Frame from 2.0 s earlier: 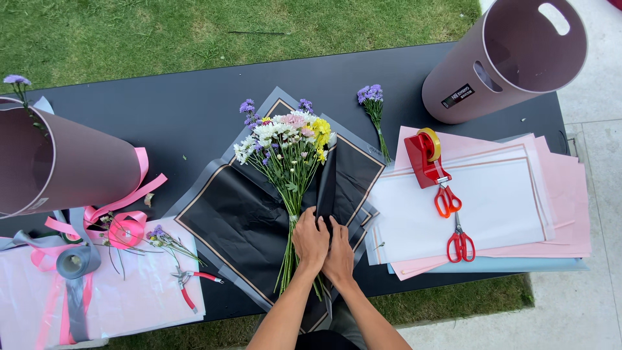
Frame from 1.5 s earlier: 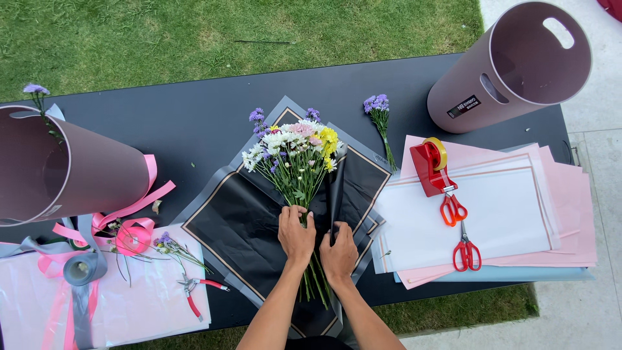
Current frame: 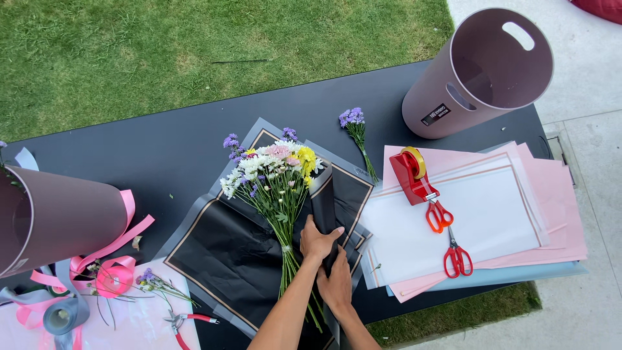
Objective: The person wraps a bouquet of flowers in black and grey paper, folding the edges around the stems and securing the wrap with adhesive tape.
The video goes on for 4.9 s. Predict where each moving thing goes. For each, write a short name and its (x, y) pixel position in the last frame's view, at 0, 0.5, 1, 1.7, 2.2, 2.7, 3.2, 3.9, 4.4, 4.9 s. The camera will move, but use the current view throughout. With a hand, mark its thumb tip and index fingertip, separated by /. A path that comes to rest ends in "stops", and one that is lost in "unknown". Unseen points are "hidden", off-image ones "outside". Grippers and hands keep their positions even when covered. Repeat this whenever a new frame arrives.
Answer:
black wrapping sheet with grey border: (262, 253) (272, 251) (277, 247) (263, 257) (261, 254) stops
left hand: (342, 228)/(316, 219) (359, 234)/(359, 245) (350, 254)/(350, 232) (332, 236)/(323, 231) (323, 230)/(313, 230) (326, 233)/(314, 231) (317, 233)/(308, 237) (313, 245)/(308, 238) (310, 250)/(307, 239) (307, 246)/(305, 229)
right hand: (321, 268)/(335, 249) (349, 262)/(379, 250) (400, 227)/(400, 224) (343, 239)/(342, 237) (332, 243)/(330, 239) (331, 245)/(333, 246) (334, 250)/(334, 246) (321, 254)/(319, 242) (315, 266)/(311, 249) (303, 269)/(303, 252)

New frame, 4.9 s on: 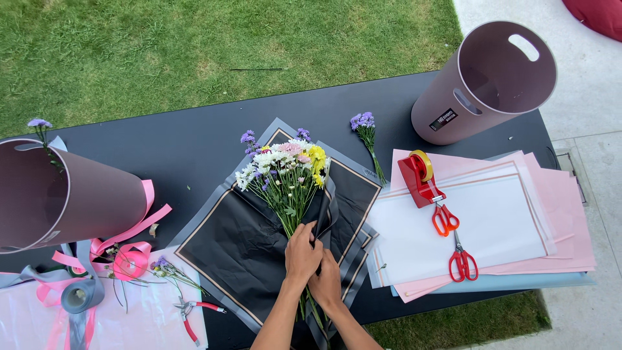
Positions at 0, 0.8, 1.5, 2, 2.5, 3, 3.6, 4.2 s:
black wrapping sheet with grey border: (268, 246) (267, 246) (268, 246) (270, 246) (281, 249) (295, 244) stops
left hand: (315, 242)/(314, 226) (304, 240)/(289, 240) (298, 239)/(296, 243) (298, 242)/(297, 244) (334, 243)/(333, 237) (369, 249)/(367, 222) (394, 224)/(381, 212) (402, 211)/(401, 211)
right hand: (311, 263)/(312, 248) (306, 259)/(307, 248) (308, 261)/(307, 241) (307, 258)/(310, 240) (359, 244)/(361, 242) (405, 226)/(410, 225) (392, 230)/(394, 229) (407, 220)/(410, 212)

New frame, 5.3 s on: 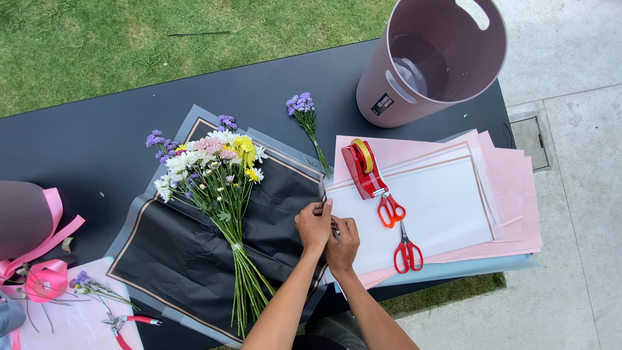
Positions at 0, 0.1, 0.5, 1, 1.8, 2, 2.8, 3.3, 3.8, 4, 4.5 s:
left hand: (326, 202)/(325, 208) (328, 206)/(321, 208) (312, 210)/(309, 207) (303, 207)/(304, 204) (299, 216)/(294, 213) (307, 215)/(297, 211) (308, 224)/(296, 222) (290, 226)/(286, 222) (293, 228)/(291, 221) (306, 229)/(289, 222) (276, 227)/(275, 217)
right hand: (330, 225)/(331, 219) (323, 227)/(325, 225) (322, 226)/(327, 218) (312, 236)/(322, 222) (306, 263)/(309, 257) (310, 264)/(315, 262) (303, 267)/(308, 253) (300, 258)/(309, 247) (304, 262)/(311, 246) (294, 267)/(299, 264) (281, 268)/(283, 256)

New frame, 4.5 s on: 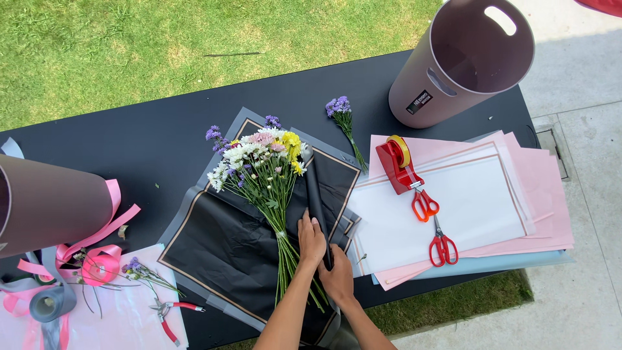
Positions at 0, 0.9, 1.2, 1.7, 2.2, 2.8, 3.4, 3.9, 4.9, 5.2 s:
left hand: (312, 223)/(309, 214) (314, 232)/(301, 220) (313, 230)/(305, 221) (291, 240)/(276, 232) (288, 238)/(277, 232) (317, 224)/(306, 213) (330, 206)/(313, 190) (313, 217)/(296, 208) (334, 224)/(324, 227) (319, 216)/(313, 220)
right hand: (319, 259)/(320, 249) (310, 254)/(315, 246) (310, 249)/(320, 229) (306, 246)/(309, 245) (308, 238)/(306, 234) (320, 241)/(336, 224) (321, 249)/(335, 233) (305, 254)/(317, 236) (327, 249)/(340, 232) (321, 249)/(332, 237)

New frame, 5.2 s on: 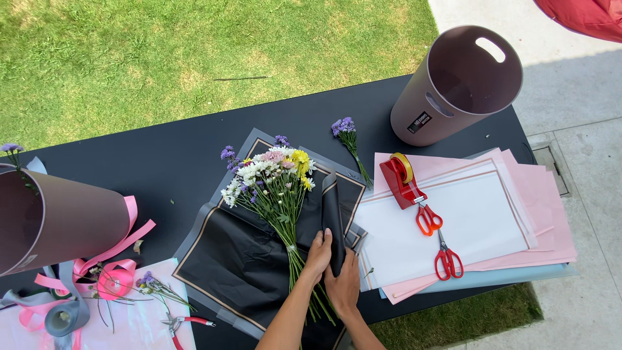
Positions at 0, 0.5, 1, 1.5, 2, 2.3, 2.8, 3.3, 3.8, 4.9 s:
left hand: (327, 232)/(321, 236) (331, 241)/(316, 235) (349, 243)/(338, 244) (335, 235)/(326, 232) (326, 222)/(325, 227) (333, 229)/(341, 238) (353, 230)/(356, 230) (338, 217)/(340, 210) (346, 236)/(333, 223) (333, 233)/(331, 234)
right hand: (329, 265)/(340, 252) (319, 277)/(338, 252) (340, 266)/(346, 244) (334, 267)/(338, 240) (329, 265)/(349, 244) (338, 263)/(349, 247) (358, 253)/(372, 234) (348, 272)/(355, 265) (341, 280)/(349, 278) (335, 280)/(346, 276)

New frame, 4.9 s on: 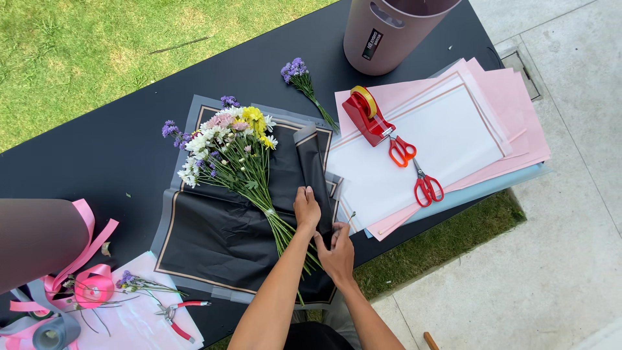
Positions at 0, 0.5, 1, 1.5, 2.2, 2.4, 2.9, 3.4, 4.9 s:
black wrapping sheet with grey border: (253, 231) (249, 230) (242, 230) (244, 232) (258, 225) (261, 225) (267, 215) (261, 224) (258, 223)
left hand: (311, 190)/(310, 191) (313, 197)/(296, 195) (288, 201)/(283, 197) (275, 215)/(259, 212) (241, 245)/(212, 249) (228, 246)/(191, 247) (214, 272)/(202, 271) (226, 253)/(210, 255) (207, 241)/(206, 249)
right hand: (320, 235)/(330, 228) (317, 232)/(314, 233) (300, 223)/(304, 223) (289, 226)/(288, 224) (286, 230)/(284, 219) (289, 229)/(287, 219) (302, 220)/(299, 213) (284, 229)/(283, 219) (285, 231)/(284, 219)

